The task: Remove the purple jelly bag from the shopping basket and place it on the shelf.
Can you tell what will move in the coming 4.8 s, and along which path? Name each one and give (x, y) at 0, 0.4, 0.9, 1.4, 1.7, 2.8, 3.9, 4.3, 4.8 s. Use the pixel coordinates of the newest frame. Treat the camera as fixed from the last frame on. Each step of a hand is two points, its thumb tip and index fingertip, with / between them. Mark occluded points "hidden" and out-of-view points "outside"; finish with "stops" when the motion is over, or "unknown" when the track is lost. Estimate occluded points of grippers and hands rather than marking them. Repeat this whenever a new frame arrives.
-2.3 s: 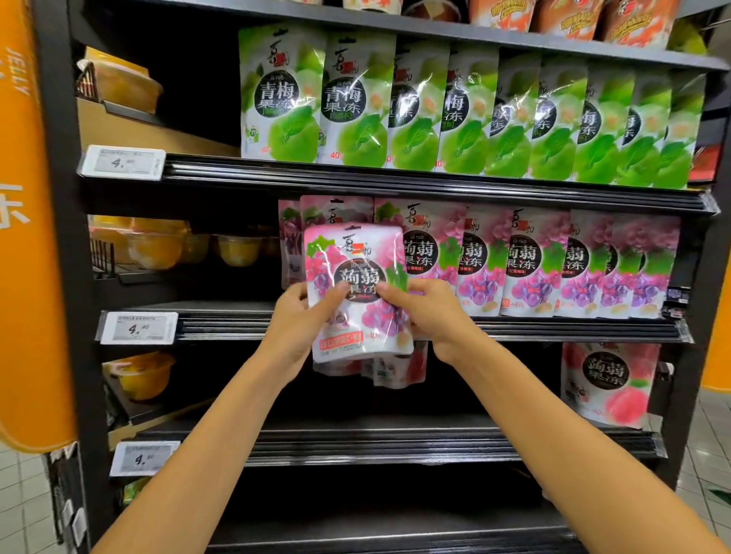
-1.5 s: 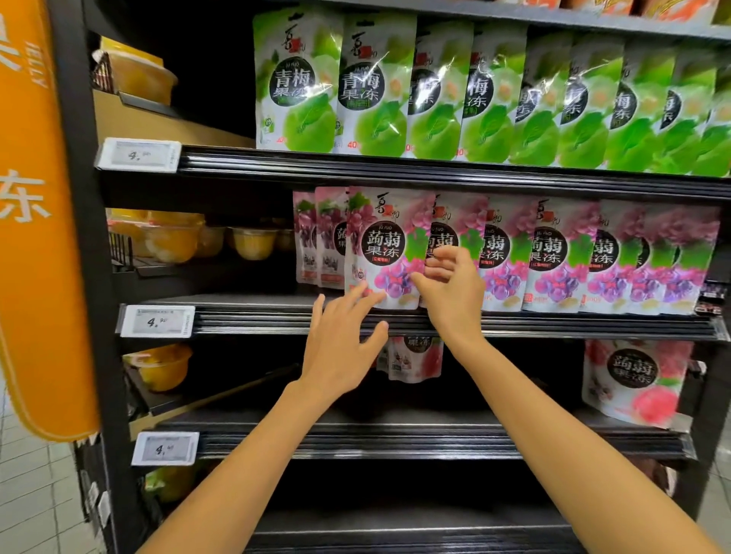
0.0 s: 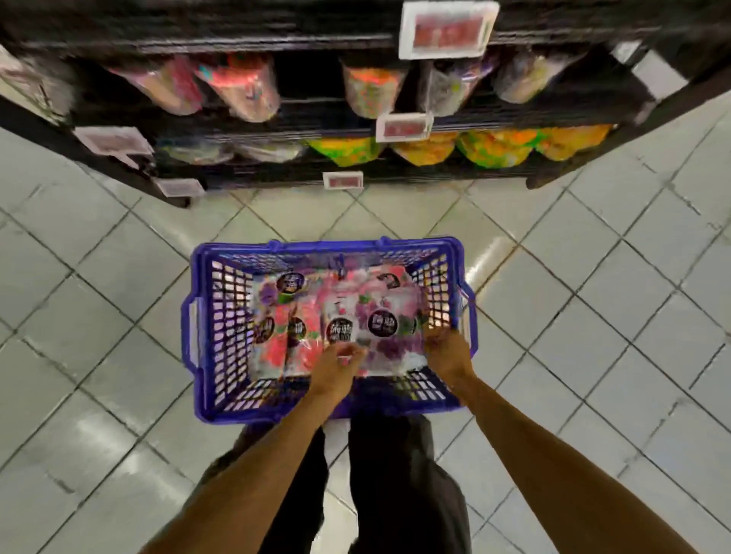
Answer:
purple grape jelly bag: hidden (417, 312) (393, 326) (408, 307) hidden hidden hidden hidden hidden
purple grape jelly bag: (388, 329) (381, 325) (347, 326) (286, 290) hidden hidden hidden hidden hidden
left hand: (360, 357)/(360, 355) (372, 339)/(366, 337) (346, 342)/(337, 337) (281, 340)/(275, 317) unknown
right hand: (427, 344)/(423, 344) (409, 339)/(415, 341) (390, 351)/(386, 351) (431, 355)/(430, 304) unknown

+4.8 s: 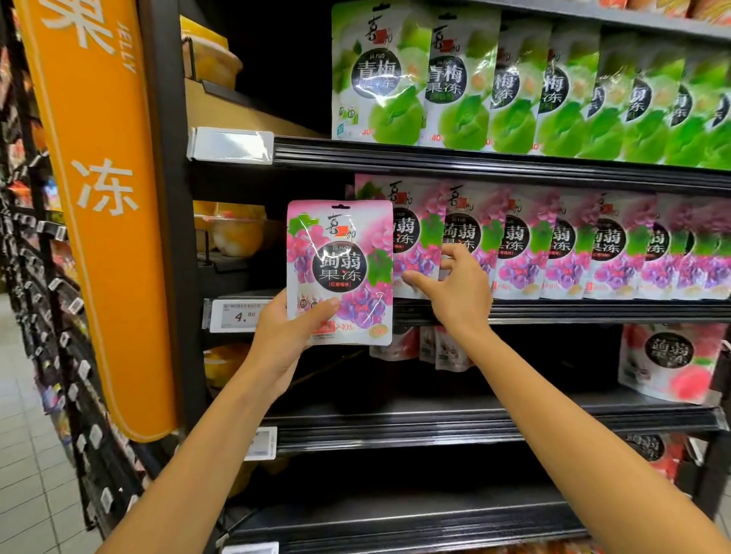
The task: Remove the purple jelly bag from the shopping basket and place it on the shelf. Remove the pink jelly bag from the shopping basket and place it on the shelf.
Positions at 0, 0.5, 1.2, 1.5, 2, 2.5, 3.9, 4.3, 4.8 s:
purple grape jelly bag: (409, 234) (423, 221) stops
purple grape jelly bag: (339, 272) (347, 273) (369, 236) (361, 233) (368, 234) (381, 231) stops
left hand: (338, 302)/(330, 283) (344, 303)/(336, 284) (363, 292)/(344, 247) (378, 307)/(372, 270) (388, 311)/(379, 274) (383, 346)/(392, 325) outside outside outside
right hand: (403, 267)/(438, 248) (421, 258)/(450, 241) (385, 249)/(391, 249) (378, 249)/(387, 244) (408, 266)/(412, 249) (430, 321)/(431, 305) outside outside outside

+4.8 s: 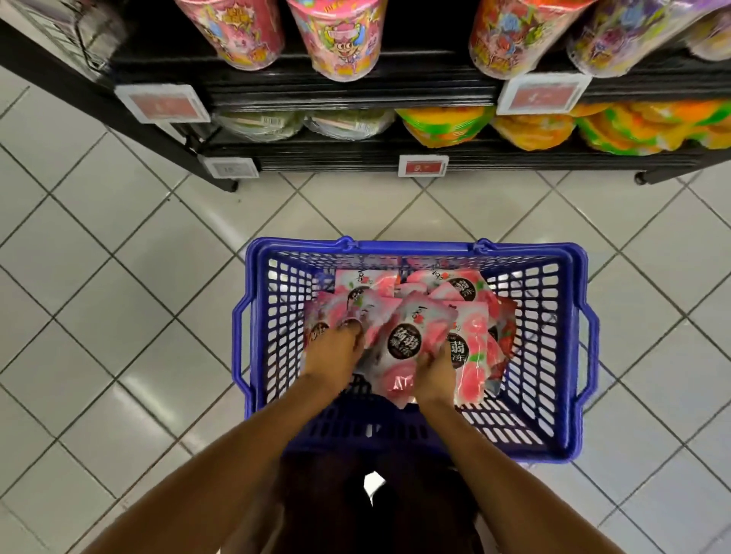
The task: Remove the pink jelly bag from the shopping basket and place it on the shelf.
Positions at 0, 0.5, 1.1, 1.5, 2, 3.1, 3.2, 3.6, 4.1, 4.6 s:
left hand: (360, 339)/(360, 329) (365, 356)/(328, 330) unknown
right hand: (425, 354)/(430, 347) (401, 363)/(423, 360) outside unknown

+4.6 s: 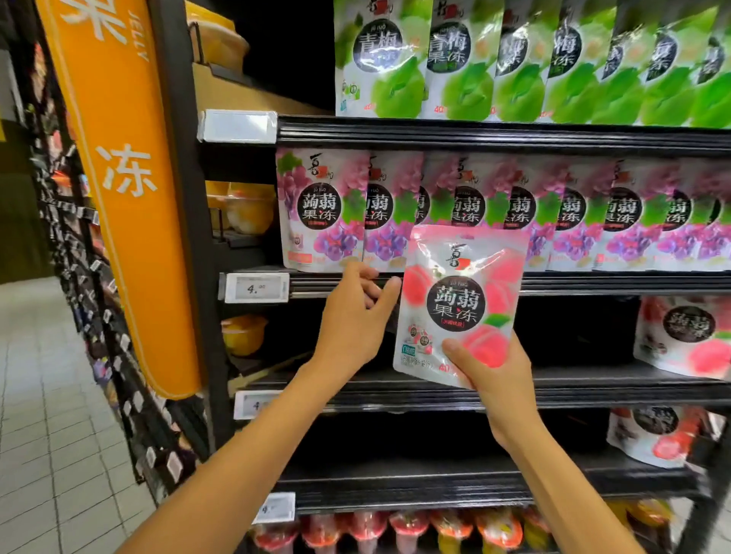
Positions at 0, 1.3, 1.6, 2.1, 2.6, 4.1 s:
pink peach jelly bag: (458, 306) (658, 335) (657, 335) (664, 328) stops
left hand: (397, 277)/(380, 274) (652, 345)/(630, 333) (650, 345)/(637, 335) (639, 360)/(624, 344) (568, 528)/(573, 521) outside
right hand: (446, 344)/(464, 315) (694, 351)/(700, 329) (698, 355)/(701, 330) (708, 377)/(710, 357) (626, 525)/(619, 514) outside

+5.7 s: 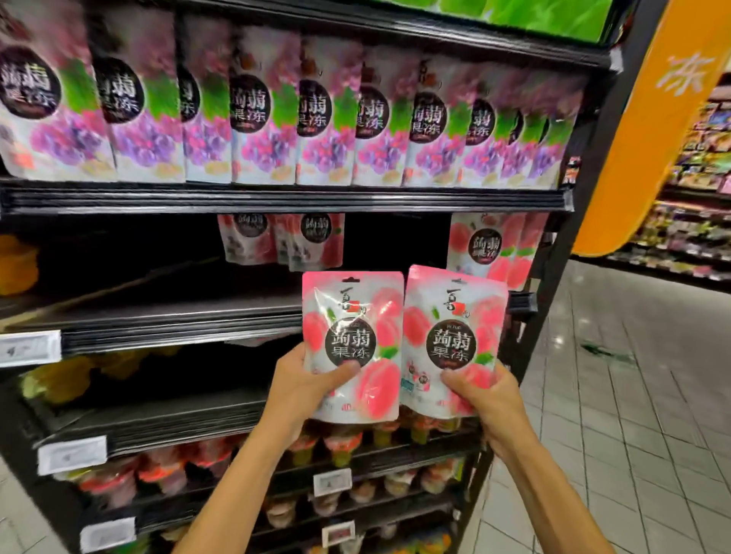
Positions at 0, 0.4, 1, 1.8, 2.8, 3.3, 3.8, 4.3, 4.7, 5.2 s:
pink peach jelly bag: (452, 343) (466, 301) (453, 253) (444, 255) (462, 253) stops
pink peach jelly bag: (352, 346) (383, 313) (386, 295) (383, 300) (410, 273) (402, 259) (406, 257) (408, 265) stops
left hand: (359, 369)/(344, 349) (395, 331)/(376, 318) (402, 308)/(384, 299) (404, 312)/(383, 304) (398, 282)/(377, 275) (415, 307)/(408, 283) (417, 313)/(409, 288) (395, 329)/(401, 316) (303, 488)/(315, 479) outside
right hand: (442, 379)/(452, 357) (460, 329)/(469, 312) (443, 267)/(456, 258) (441, 286)/(467, 271) (431, 293)/(430, 290) (417, 278)/(421, 281) (432, 288)/(442, 270) (427, 308)/(435, 295) (360, 472)/(365, 463) outside

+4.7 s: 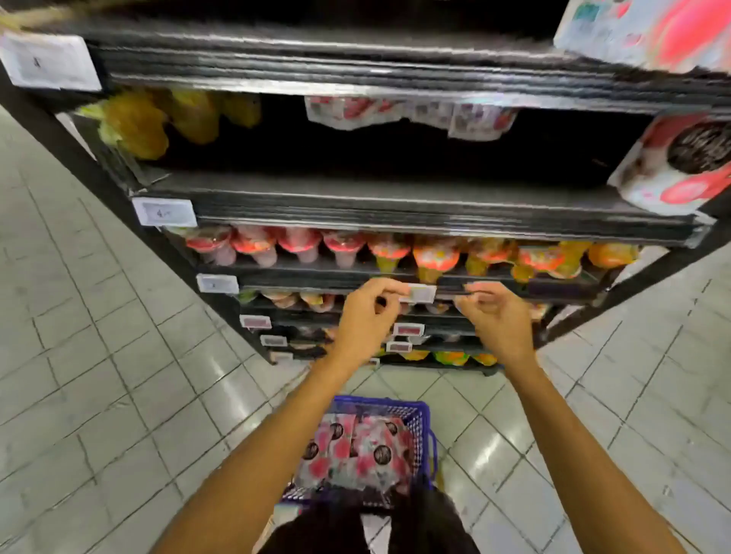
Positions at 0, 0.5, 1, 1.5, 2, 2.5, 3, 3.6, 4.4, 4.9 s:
pink peach jelly bag: (380, 457) (380, 457) (380, 457) (379, 454) (378, 448) (386, 379) (433, 262) (603, 121) outside outside
pink peach jelly bag: (314, 455) (314, 455) (314, 455) (316, 452) (338, 452) (324, 365) (299, 231) (391, 91) (403, 52) (387, 46)
left hand: (391, 299)/(406, 294) (305, 446)/(309, 446) (310, 465)/(314, 463) (328, 459)/(305, 451) (342, 467)/(328, 456) (327, 397)/(322, 378) (302, 290)/(308, 248) (396, 129)/(384, 113) (412, 84)/(391, 90) (398, 76)/(377, 67)
right hand: (457, 299)/(464, 292) (377, 437)/(372, 438) (381, 466)/(386, 460) (372, 462)/(402, 459) (371, 458)/(382, 460) (373, 403)/(386, 397) (412, 304)/(426, 280) (586, 177)/(619, 125) outside outside

